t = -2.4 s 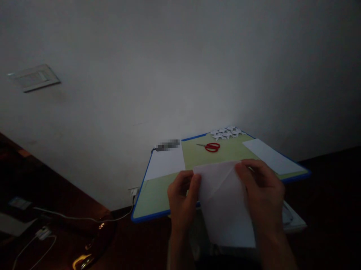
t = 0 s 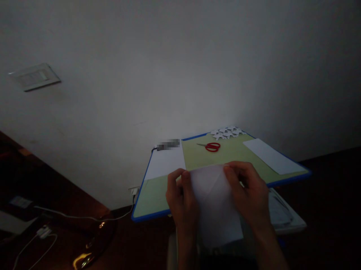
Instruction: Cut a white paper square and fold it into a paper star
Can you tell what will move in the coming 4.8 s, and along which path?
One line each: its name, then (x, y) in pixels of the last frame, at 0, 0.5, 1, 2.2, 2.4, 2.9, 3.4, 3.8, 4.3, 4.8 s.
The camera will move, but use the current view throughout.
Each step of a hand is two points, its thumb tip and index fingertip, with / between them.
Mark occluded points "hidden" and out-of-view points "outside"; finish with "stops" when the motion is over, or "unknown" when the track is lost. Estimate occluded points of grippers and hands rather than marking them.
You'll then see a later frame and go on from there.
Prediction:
folded white paper sheet: (215, 207) (213, 208) (217, 204) (213, 210) (212, 210) (213, 209) (214, 206) (210, 200) (205, 194) (210, 182)
left hand: (185, 171)/(188, 176) (178, 171)/(186, 173) (193, 180)/(199, 183) (188, 175)/(191, 182) (185, 175)/(187, 181) (184, 173)/(187, 175) (187, 171)/(189, 174) (176, 170)/(176, 173) (167, 171)/(167, 174) (192, 173)/(194, 179)
right hand: (225, 168)/(225, 169) (226, 168)/(226, 170) (235, 164)/(236, 166) (227, 171)/(227, 172) (225, 171)/(225, 172) (224, 171)/(225, 172) (226, 166)/(226, 166) (212, 186)/(210, 174) (213, 180)/(208, 169) (223, 168)/(224, 158)

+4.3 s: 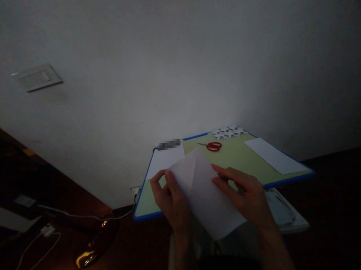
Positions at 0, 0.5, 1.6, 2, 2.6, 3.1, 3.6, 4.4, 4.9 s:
folded white paper sheet: (205, 194) (211, 181) (217, 179) (220, 179) (229, 170) (222, 178) (209, 178) (228, 208) (222, 210)
left hand: (167, 171)/(167, 174) (193, 172)/(194, 179) (201, 176)/(198, 187) (201, 172)/(199, 184) (206, 174)/(206, 188) (202, 176)/(202, 175) (185, 178)/(187, 183) (201, 183)/(200, 192) (194, 176)/(196, 186)
right hand: (214, 180)/(209, 169) (224, 167)/(225, 158) (222, 168)/(232, 182) (225, 167)/(226, 173) (235, 161)/(235, 166) (232, 161)/(247, 148) (238, 176)/(228, 179) (240, 172)/(245, 186) (234, 173)/(238, 183)

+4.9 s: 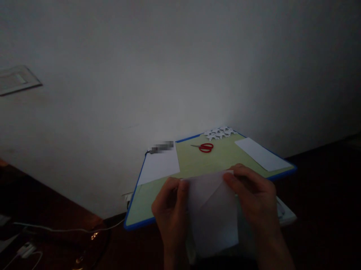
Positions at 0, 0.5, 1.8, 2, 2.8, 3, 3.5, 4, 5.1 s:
folded white paper sheet: (212, 212) (214, 222) (214, 202) (221, 216) (235, 202) (233, 196) (217, 187) (220, 207) (218, 215)
left hand: (185, 181)/(187, 190) (180, 176)/(183, 185) (204, 185)/(207, 198) (217, 192)/(221, 205) (201, 203)/(203, 218) (198, 197)/(202, 207) (184, 186)/(185, 194) (209, 196)/(207, 202) (197, 189)/(201, 194)
right hand: (223, 174)/(227, 184) (215, 174)/(217, 181) (222, 183)/(220, 171) (216, 189)/(217, 193) (259, 166)/(261, 169) (259, 166)/(261, 168) (256, 167)/(256, 164) (215, 195)/(213, 198) (210, 192)/(209, 196)

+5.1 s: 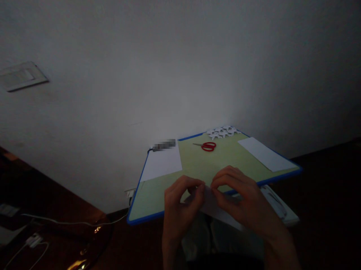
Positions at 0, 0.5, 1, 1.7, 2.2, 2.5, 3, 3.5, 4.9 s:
folded white paper sheet: (222, 212) (223, 213) (217, 206) (184, 201) (198, 199) (207, 192) (231, 221) (239, 221) (271, 180)
left hand: (201, 187)/(205, 191) (206, 188)/(208, 195) (188, 187)/(190, 193) (146, 188)/(144, 191) (165, 184)/(163, 187) (171, 189)/(170, 188) (219, 232)/(225, 225) (225, 212)/(231, 215) (167, 191)/(169, 195)
right hand: (214, 189)/(213, 194) (213, 188)/(214, 194) (220, 192)/(220, 198) (247, 183)/(247, 188) (225, 183)/(222, 169) (234, 177)/(236, 181) (256, 204)/(258, 209) (237, 200)/(239, 207) (268, 180)/(273, 174)

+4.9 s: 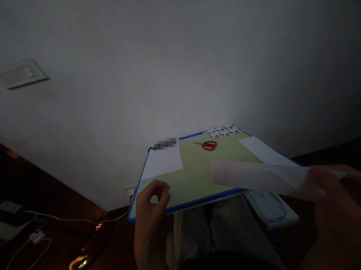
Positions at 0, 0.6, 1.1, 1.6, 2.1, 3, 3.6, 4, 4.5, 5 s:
folded white paper sheet: (274, 178) (206, 170) (210, 178) (217, 183) (216, 176) (219, 177) (209, 175) (212, 179) (218, 180) (218, 189)
left hand: (168, 189)/(169, 193) (196, 172)/(194, 162) (199, 175)/(200, 173) (203, 178)/(206, 178) (205, 181)/(192, 161) (205, 182)/(201, 170) (190, 171)/(191, 167) (195, 176)/(189, 164) (199, 180)/(195, 179) (201, 181)/(201, 182)
right hand: (270, 179)/(276, 172) (214, 198)/(207, 197) (217, 169)/(216, 155) (216, 168)/(216, 169) (220, 164)/(231, 144) (225, 170)/(223, 161) (218, 174)/(214, 160) (226, 181)/(229, 152) (220, 179)/(227, 153) (221, 179)/(229, 169)

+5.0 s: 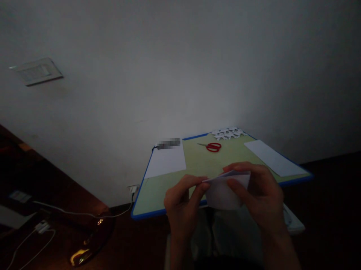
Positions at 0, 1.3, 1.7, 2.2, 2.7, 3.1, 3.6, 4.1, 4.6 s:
folded white paper sheet: (225, 191) (222, 195) (222, 199) (223, 201) (222, 206) (223, 200) (223, 201) (222, 204) (220, 202)
left hand: (208, 182)/(208, 182) (209, 187)/(213, 189) (205, 190)/(210, 191) (200, 191)/(206, 192) (200, 191)/(204, 190) (201, 191)/(204, 191) (204, 191)/(208, 192) (210, 190)/(215, 192) (200, 188)/(205, 190)
right hand: (228, 181)/(236, 171) (232, 189)/(242, 191) (239, 195)/(241, 198) (242, 191)/(263, 169) (250, 185)/(262, 175) (246, 187)/(252, 185) (250, 189)/(256, 191) (237, 197)/(239, 192) (245, 185)/(247, 187)

